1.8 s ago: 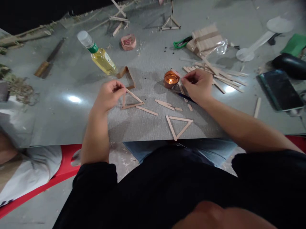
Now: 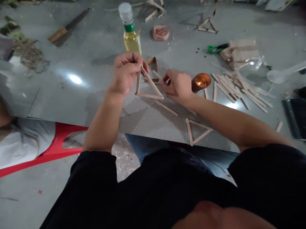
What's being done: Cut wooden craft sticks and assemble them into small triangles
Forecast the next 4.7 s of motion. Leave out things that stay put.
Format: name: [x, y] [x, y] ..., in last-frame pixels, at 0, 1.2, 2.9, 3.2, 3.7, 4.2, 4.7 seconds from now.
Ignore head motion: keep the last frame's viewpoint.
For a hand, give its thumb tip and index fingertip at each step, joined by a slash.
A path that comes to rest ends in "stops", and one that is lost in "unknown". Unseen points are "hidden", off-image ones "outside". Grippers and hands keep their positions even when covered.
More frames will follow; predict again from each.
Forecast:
craft stick triangle: [147, 86] [144, 80] [144, 86] [144, 86] [144, 84] [145, 86] [141, 99]
short translucent glue stick: [157, 76] [161, 76] [170, 70] hidden hidden hidden hidden
folded brown strip: [154, 66] [154, 66] [166, 68] [156, 65] stops
left hand: [142, 58]/[140, 69] [133, 47]/[135, 61] [142, 67]/[142, 73] [143, 68]/[142, 74] [142, 67]/[143, 71] [142, 69]/[142, 73] [147, 86]/[143, 88]
right hand: [164, 81]/[165, 81] [168, 85]/[168, 83] [172, 74]/[171, 78] [176, 61]/[175, 65] [160, 77]/[159, 78] [156, 81]/[160, 77] [156, 81]/[159, 75]

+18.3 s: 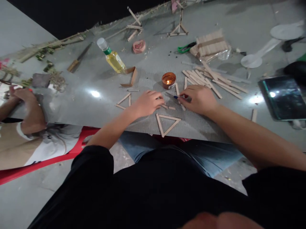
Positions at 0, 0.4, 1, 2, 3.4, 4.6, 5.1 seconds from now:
wooden craft stick: [144, 108] [144, 108] [144, 108] [154, 104] [152, 109] [130, 77] [120, 100]
short cut craft stick: [159, 102] [159, 102] hidden [172, 107] [245, 58] hidden hidden
short cut craft stick: [164, 106] [161, 105] [155, 98] stops
left hand: [159, 106]/[162, 104] [157, 99]/[158, 102] unknown
right hand: [179, 99]/[180, 97] [180, 101]/[180, 100] [181, 109]/[178, 108] [176, 107]/[177, 108] [262, 36]/[242, 39] [209, 75]/[211, 76] [277, 9]/[270, 29]

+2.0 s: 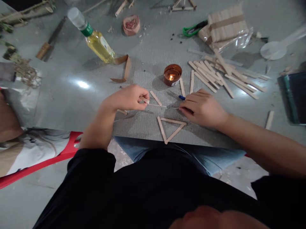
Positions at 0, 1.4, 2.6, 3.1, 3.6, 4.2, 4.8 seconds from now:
craft stick triangle: [122, 113] [122, 113] [122, 113] [122, 113] [128, 112] [143, 117] [193, 100]
wooden craft stick: [154, 105] [152, 112] [122, 70] [112, 97] [114, 103] [119, 108] [162, 85]
short cut craft stick: [175, 108] [288, 47] hidden hidden hidden hidden hidden
left hand: [145, 106]/[143, 105] [150, 118]/[150, 116] [127, 73]/[127, 72] [113, 99]/[112, 96] [124, 107]/[119, 107] [133, 112]/[128, 115] [172, 90]/[170, 93]
right hand: [181, 108]/[181, 108] outside/[291, 15] [222, 69]/[223, 69] outside [272, 124]/[270, 123] [165, 144]/[157, 134] [197, 101]/[196, 105]

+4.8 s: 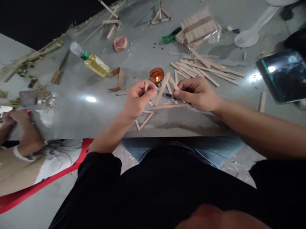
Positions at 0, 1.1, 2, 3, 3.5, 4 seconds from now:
craft stick triangle: [170, 95] [169, 98] [151, 108] [164, 94] [163, 98] [162, 103]
wooden craft stick: [146, 87] [151, 97] hidden [139, 93] [152, 99] [155, 100]
left hand: [154, 90]/[153, 92] [162, 100]/[160, 101] [162, 98]/[159, 107] [136, 85]/[150, 98] [156, 93]/[164, 101] [160, 97]/[157, 109]
right hand: [173, 95]/[178, 99] [174, 101]/[175, 102] [163, 116]/[168, 119] [175, 109]/[180, 111] [172, 113]/[178, 114] [168, 121]/[172, 119]

